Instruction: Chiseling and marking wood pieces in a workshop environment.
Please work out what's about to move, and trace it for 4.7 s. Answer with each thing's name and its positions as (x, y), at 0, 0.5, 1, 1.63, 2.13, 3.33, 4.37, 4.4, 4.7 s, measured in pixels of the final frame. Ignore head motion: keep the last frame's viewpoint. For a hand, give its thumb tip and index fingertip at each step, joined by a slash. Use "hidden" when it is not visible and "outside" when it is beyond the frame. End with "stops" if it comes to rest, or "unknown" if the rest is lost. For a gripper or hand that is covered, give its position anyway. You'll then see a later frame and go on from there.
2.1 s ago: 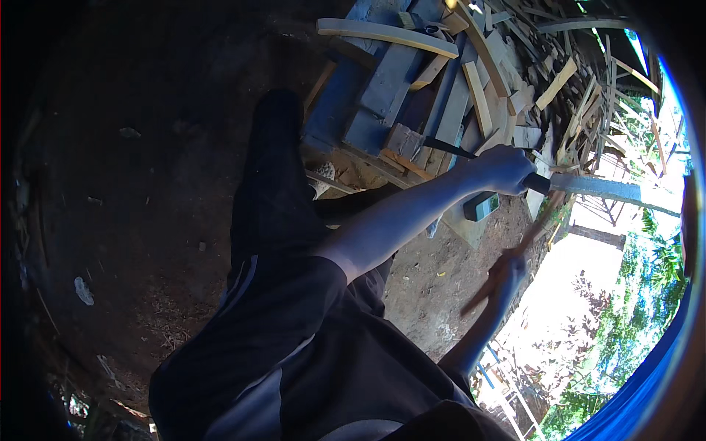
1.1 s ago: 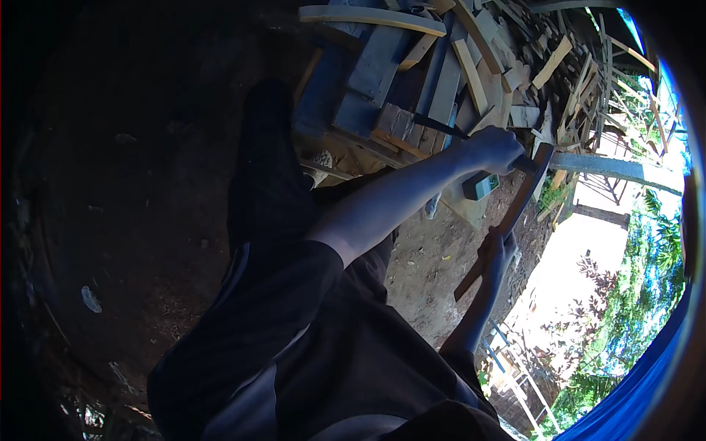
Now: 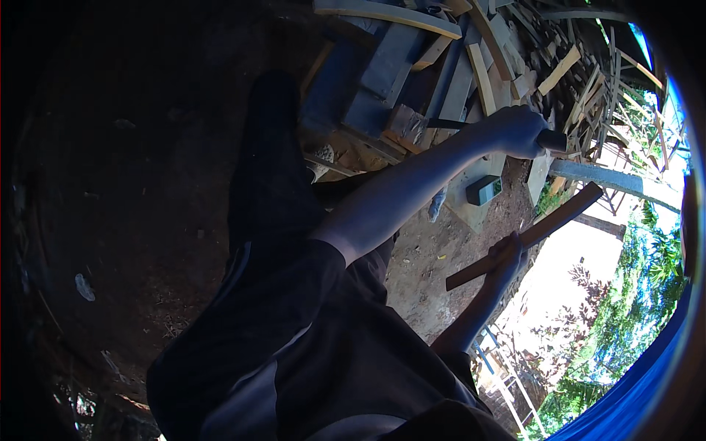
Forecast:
wooden-handled chisel: (503, 133) (507, 130) (506, 127) (501, 124) (499, 126) (469, 64) (452, 65) (452, 64) (459, 68)
curved wooden stick: (527, 239) (530, 237) (526, 234) (554, 226) (576, 185) (518, 217) (461, 157) stops
left hand: (537, 152)/(537, 143) (543, 150)/(545, 140) (544, 147)/(549, 135) (543, 143)/(544, 133) (545, 148)/(543, 142) (508, 71)/(495, 75) (486, 57)/(462, 62) (486, 57)/(462, 62) unknown
right hand: (515, 233)/(513, 240) (517, 232)/(516, 235) (510, 231)/(509, 233) (542, 229)/(539, 233) (579, 205)/(581, 210) (502, 217)/(501, 223) (443, 160)/(443, 154) stops

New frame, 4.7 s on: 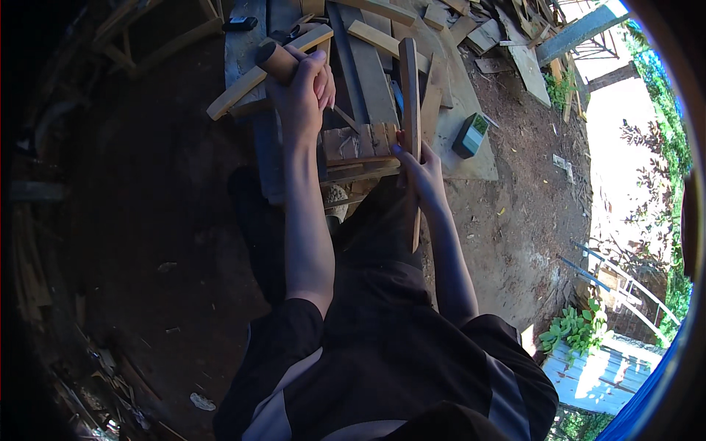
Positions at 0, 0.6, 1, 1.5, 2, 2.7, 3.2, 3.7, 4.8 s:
wooden-handled chisel: (309, 84) (324, 79) (324, 79) (347, 71) (359, 68) (385, 71) (421, 97) (430, 98) (428, 87)
curved wooden stick: (413, 132) (419, 130) outside (533, 20) (517, 16) (518, 88) (542, 132) (543, 141) (515, 187)
right hand: (396, 148)/(399, 139) (403, 140)/(405, 137) (445, 17)/outside outside (479, 29)/(490, 11) (512, 112)/(520, 106) (528, 150)/(532, 153) (519, 155)/(525, 165) (500, 188)/(503, 194)

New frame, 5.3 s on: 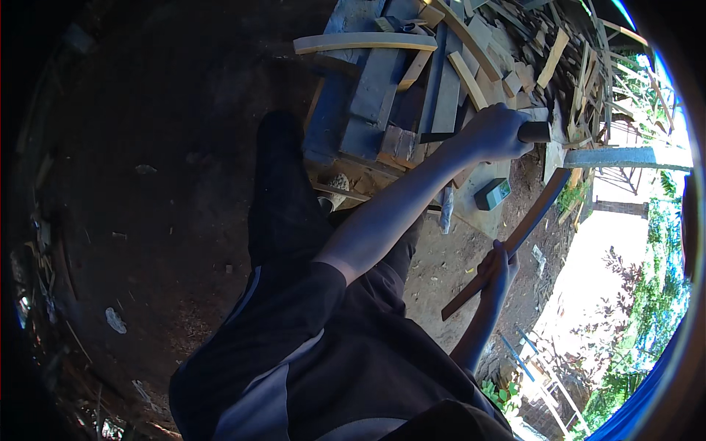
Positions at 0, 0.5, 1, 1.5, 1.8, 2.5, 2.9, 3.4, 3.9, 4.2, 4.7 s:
wooden-handled chisel: (491, 135) (491, 132) (493, 126) (490, 126) (491, 140) (495, 132) (496, 138) (496, 145) (493, 151) (487, 150) (494, 140)
curved wooden stick: (513, 245) (530, 247) (564, 238) (581, 230) (577, 225) (631, 204) (570, 203) (555, 219) (539, 229) (539, 224) (550, 229)
left hand: (525, 148)/(520, 135) (528, 142)/(528, 129) (533, 132)/(529, 123) (533, 131)/(528, 123) (533, 156)/(532, 147) (532, 140)/(534, 132) (530, 147)/(531, 142) (529, 159)/(527, 152) (523, 166)/(521, 158) (516, 166)/(513, 158) (533, 148)/(531, 139)
right hand: (499, 240)/(498, 247) (517, 241)/(517, 247) (550, 234)/(550, 241) (567, 227)/(566, 235) (563, 224)/(562, 228) (613, 204)/(614, 214) (552, 219)/(555, 229) (541, 226)/(543, 240) (535, 228)/(535, 238) (526, 222)/(528, 233) (541, 221)/(540, 233)

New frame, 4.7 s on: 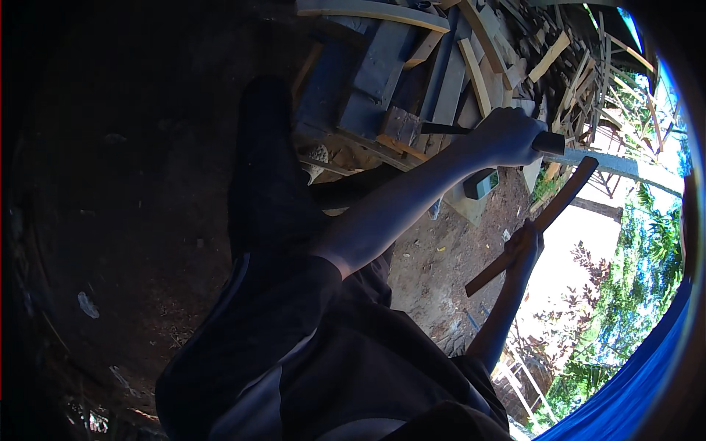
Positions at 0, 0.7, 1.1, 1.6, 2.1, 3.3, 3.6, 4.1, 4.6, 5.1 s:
wooden-handled chisel: (499, 137) (499, 137) (498, 137) (497, 138) (498, 136) (498, 133) (491, 129) (499, 133) (501, 144) (494, 151)
curved wooden stick: (537, 228) (569, 223) (564, 218) (561, 215) (564, 212) (623, 221) (598, 192) (627, 237) (611, 268) (584, 269)
left hand: (537, 153)/(535, 142) (541, 154)/(537, 143) (541, 155)/(537, 147) (542, 157)/(535, 147) (545, 156)/(540, 145) (543, 149)/(538, 142) (535, 145)/(532, 139) (539, 149)/(539, 145) (538, 163)/(536, 160) (524, 171)/(524, 164)
right hand: (529, 219)/(527, 230) (560, 214)/(554, 223) (553, 209)/(551, 220) (550, 206)/(549, 219) (553, 203)/(551, 214) (594, 224)/(599, 226) (579, 214)/(586, 214) (606, 223)/(607, 227) (582, 242)/(578, 248) (565, 249)/(562, 260)

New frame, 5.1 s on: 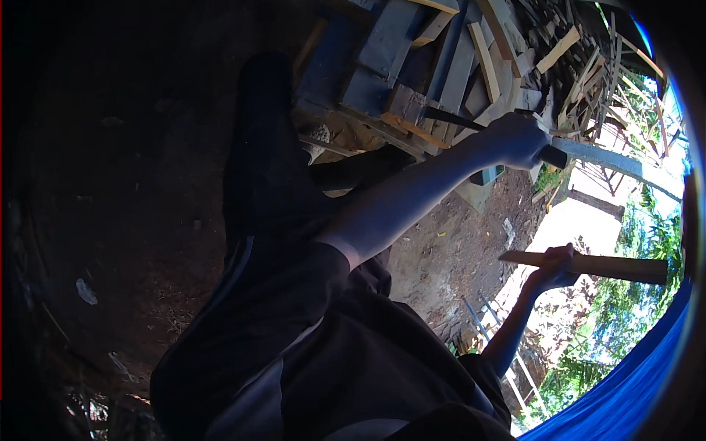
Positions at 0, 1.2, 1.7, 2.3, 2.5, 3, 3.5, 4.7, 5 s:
wooden-handled chisel: (502, 137) (470, 71) (467, 75) (465, 71) (469, 73) (480, 83) (468, 84) stops
curved wooden stick: (587, 265) (426, 195) (422, 194) (423, 195) (425, 196) (604, 173) (565, 123) (545, 132) (543, 136)
left hand: (532, 159)/(532, 152) (500, 66)/(477, 69) (495, 71)/(474, 72) (494, 69)/(472, 70) (499, 78)/(476, 77) (508, 92)/(493, 86) (497, 95)/(485, 94) (502, 102)/(499, 99) (498, 104)/(493, 103)
right hand: (569, 242)/(565, 253) (411, 200)/(423, 206) (405, 200)/(418, 205) (408, 200)/(419, 204) (411, 200)/(422, 206) (584, 157)/(609, 153) (568, 162)/(590, 131) (552, 179)/(567, 155) (546, 174)/(566, 150)

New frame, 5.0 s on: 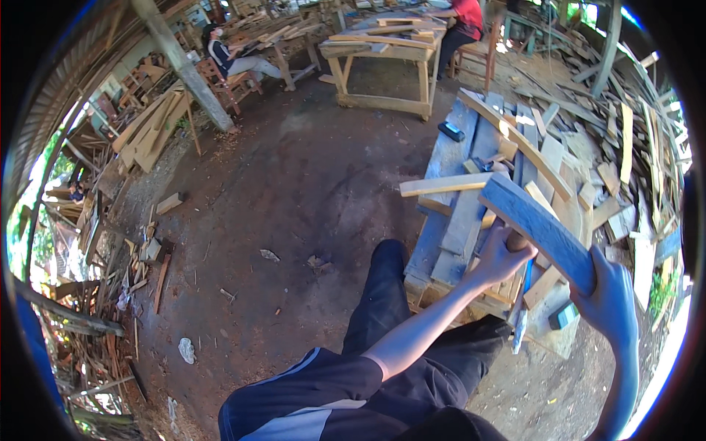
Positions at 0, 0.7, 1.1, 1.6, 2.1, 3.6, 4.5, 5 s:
curved wooden stick: (568, 256) (571, 256) (569, 256) (570, 257) (568, 257) (572, 242) (584, 250) (651, 225)
right hand: (581, 287)/(591, 255) (574, 289)/(589, 263) (571, 287)/(586, 267) (570, 288)/(586, 269) (567, 289)/(585, 269) (566, 286)/(591, 251) (582, 293)/(593, 261) (620, 258)/(631, 250)

